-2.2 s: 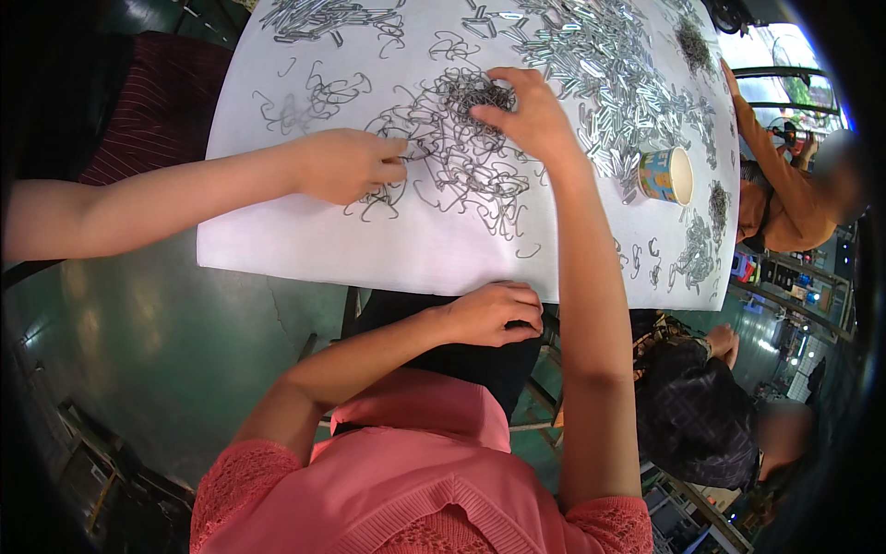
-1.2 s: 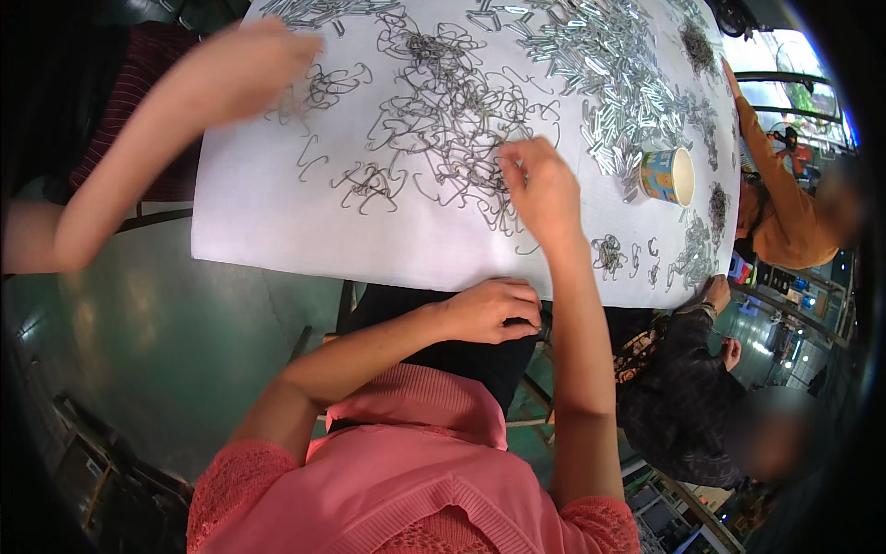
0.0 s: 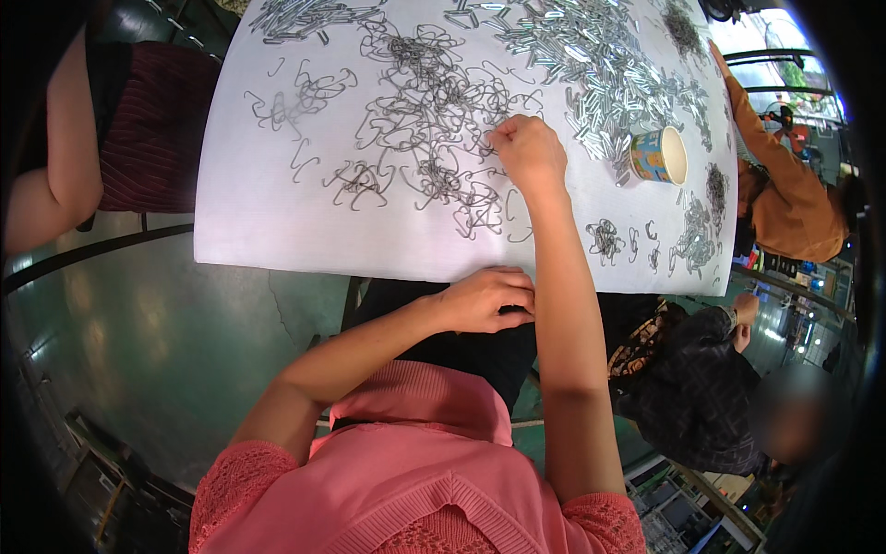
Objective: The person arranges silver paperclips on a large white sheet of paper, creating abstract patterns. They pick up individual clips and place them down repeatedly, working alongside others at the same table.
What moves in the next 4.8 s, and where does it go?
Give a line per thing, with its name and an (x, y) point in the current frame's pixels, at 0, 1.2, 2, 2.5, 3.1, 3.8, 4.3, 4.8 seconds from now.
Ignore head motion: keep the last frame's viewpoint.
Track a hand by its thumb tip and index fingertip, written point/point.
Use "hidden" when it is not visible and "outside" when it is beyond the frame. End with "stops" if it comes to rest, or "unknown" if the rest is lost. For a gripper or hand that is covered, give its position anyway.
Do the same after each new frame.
stack of assembled metal clips: hidden (515, 303) (534, 317) (545, 317) (540, 320) (522, 318) stops
bent wire hook: (489, 138) (549, 225) (559, 313) hidden hidden hidden hidden hidden
flat silver clip: hidden hidden hidden (581, 136) (587, 253) (544, 314) (542, 310) hidden
left hand: (525, 321)/(533, 315) (522, 310)/(529, 306) (528, 319)/(548, 304) (578, 141)/(579, 133) (582, 259)/(578, 250) (539, 324)/(537, 315) (534, 319)/(533, 314) (526, 319)/(531, 315)
right hand: (496, 138)/(499, 138) (555, 232)/(561, 219) (556, 325)/(567, 332) (557, 336)/(567, 343) (552, 334)/(562, 345) (535, 336)/(545, 346) (533, 333)/(545, 346) (536, 322)/(552, 320)

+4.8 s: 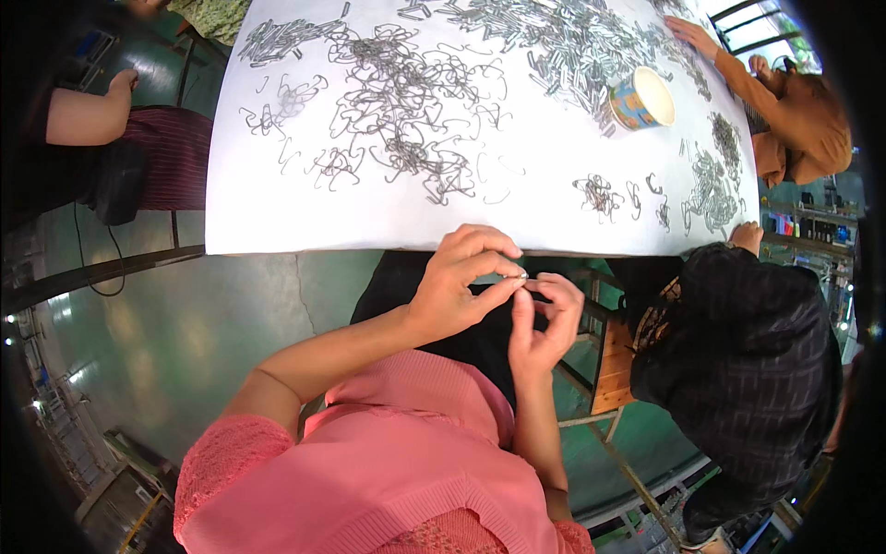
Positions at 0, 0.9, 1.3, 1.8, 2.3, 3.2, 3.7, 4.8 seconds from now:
stack of assembled metal clips: (509, 278) (514, 273) (515, 270) (520, 265) (528, 278) (535, 283) (531, 288) (527, 279)
bent wire hook: hidden (445, 63) (517, 109) (538, 274) (556, 275) hidden hidden hidden
flat silver clip: hidden hidden hidden hidden hidden (560, 106) (556, 267) hidden
left hand: (510, 281)/(513, 275) (514, 282)/(513, 274) (513, 276)/(514, 269) (512, 273)/(520, 262) (518, 267)/(526, 254) (554, 110)/(550, 105) (551, 272)/(547, 271) (523, 286)/(528, 277)
right hand: (525, 286)/(541, 281) (450, 60)/(452, 59) (512, 105)/(521, 96) (540, 285)/(559, 280) (548, 290)/(569, 296) (545, 299)/(560, 307) (542, 295)/(556, 304) (471, 107)/(474, 100)

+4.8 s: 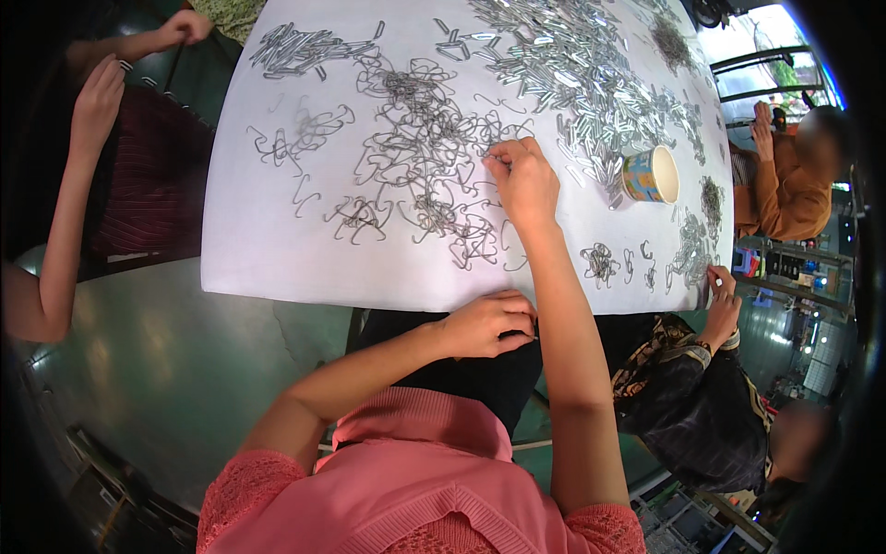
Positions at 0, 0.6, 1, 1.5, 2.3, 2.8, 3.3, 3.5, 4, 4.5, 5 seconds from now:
bent wire hook: (486, 159) (545, 156) (645, 275) hidden hidden hidden hidden hidden hidden hidden hidden
bent wire hook: hidden hidden hidden (531, 122) (639, 231) hidden hidden hidden hidden hidden hidden
right hand: (492, 162)/(497, 155) (557, 173)/(557, 172) (655, 278)/(655, 279) (540, 129)/(541, 125) (636, 228)/(637, 227) (616, 219)/(619, 208) (533, 169)/(519, 155) (531, 150)/(513, 131) (506, 176)/(484, 167) (461, 151)/(469, 149) (513, 165)/(519, 162)

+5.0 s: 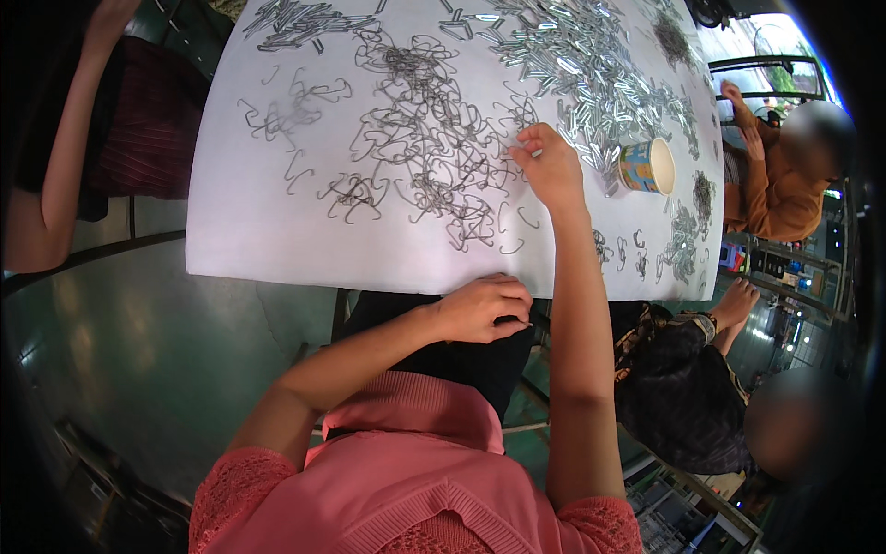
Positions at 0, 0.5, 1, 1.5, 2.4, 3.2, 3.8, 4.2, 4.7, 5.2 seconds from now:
stack of assembled metal clips: (525, 323) (523, 322) (521, 320) (520, 318) (516, 314) (535, 333) (548, 330) (540, 330) (535, 342) (532, 336)
bent wire hook: hidden hidden hidden (488, 120) (536, 185) (557, 329) (568, 333) (565, 332) hidden hidden
flat silver clip: hidden hidden hidden hidden hidden hidden hidden hidden (572, 165) (549, 317)
left hand: (521, 329)/(521, 323) (519, 327)/(520, 322) (518, 325)/(518, 321) (516, 326)/(518, 319) (517, 323)/(520, 317) (527, 321)/(538, 310) (550, 144)/(560, 139) (549, 144)/(552, 138) (565, 173)/(561, 164) (542, 321)/(543, 317)
right hand: (512, 148)/(518, 146) (485, 137)/(490, 136) (530, 181)/(528, 178) (493, 126)/(496, 122) (540, 183)/(550, 168) (549, 340)/(566, 339) (557, 345)/(575, 348) (554, 344)/(570, 346) (536, 347)/(553, 350) (533, 343)/(547, 345)

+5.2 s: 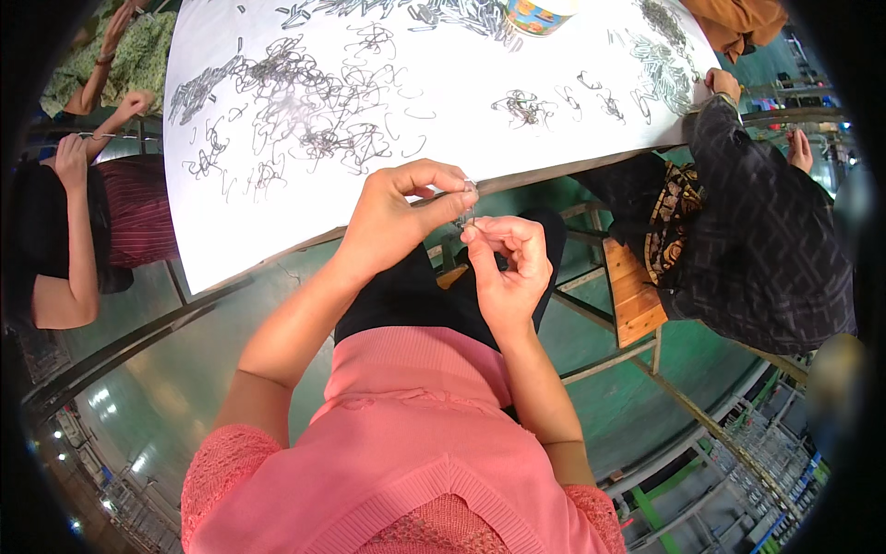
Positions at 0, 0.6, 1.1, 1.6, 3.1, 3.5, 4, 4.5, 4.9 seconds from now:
bent wire hook: hidden hidden hidden hidden hidden (347, 83) (399, 64) (474, 157) (486, 194)
left hand: (461, 201)/(462, 197) (466, 229)/(466, 220) (473, 228)/(469, 222) (473, 231)/(469, 225) (471, 225)/(467, 219) (468, 224)/(465, 218) (467, 223)/(465, 215) (460, 217)/(461, 207) (459, 216)/(463, 203)
right hand: (469, 231)/(487, 227) (466, 135)/(468, 129) (375, 71)/(357, 72) (363, 64)/(352, 66) (360, 72)/(360, 70) (354, 83)/(352, 80) (393, 53)/(395, 51) (478, 160)/(491, 143) (491, 199)/(505, 196)

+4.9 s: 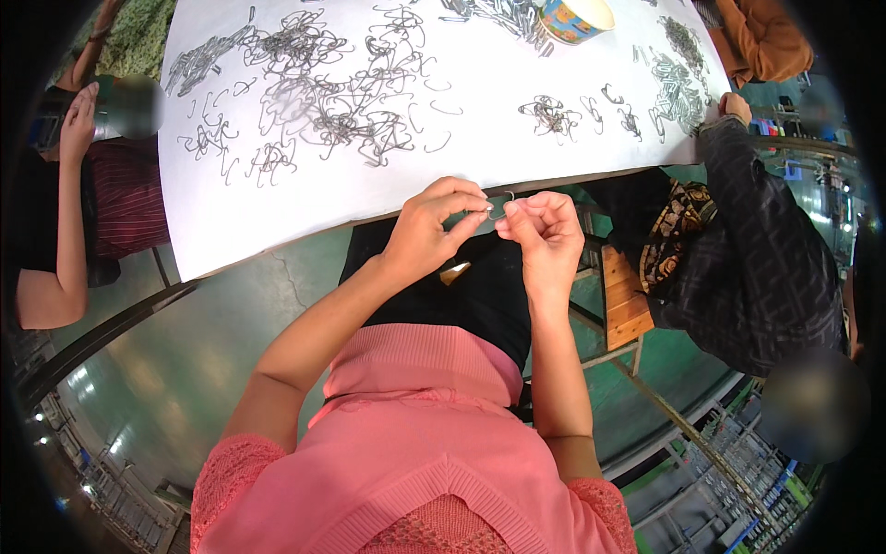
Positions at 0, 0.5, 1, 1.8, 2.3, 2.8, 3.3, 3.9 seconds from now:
flat silver clip: hidden hidden (455, 23) (500, 193) hidden hidden hidden hidden
left hand: (477, 218)/(483, 205) (460, 114)/(466, 98) (448, 33)/(447, 28) (491, 201)/(493, 195) (487, 226)/(492, 219) (494, 229)/(494, 223) stops
right hand: (513, 205)/(526, 203) (512, 228)/(522, 235) (509, 231)/(518, 238) (495, 225)/(506, 231) (544, 182)/(551, 175) (421, 74)/(393, 66) (457, 48)/(432, 49) (369, 91)/(347, 95)

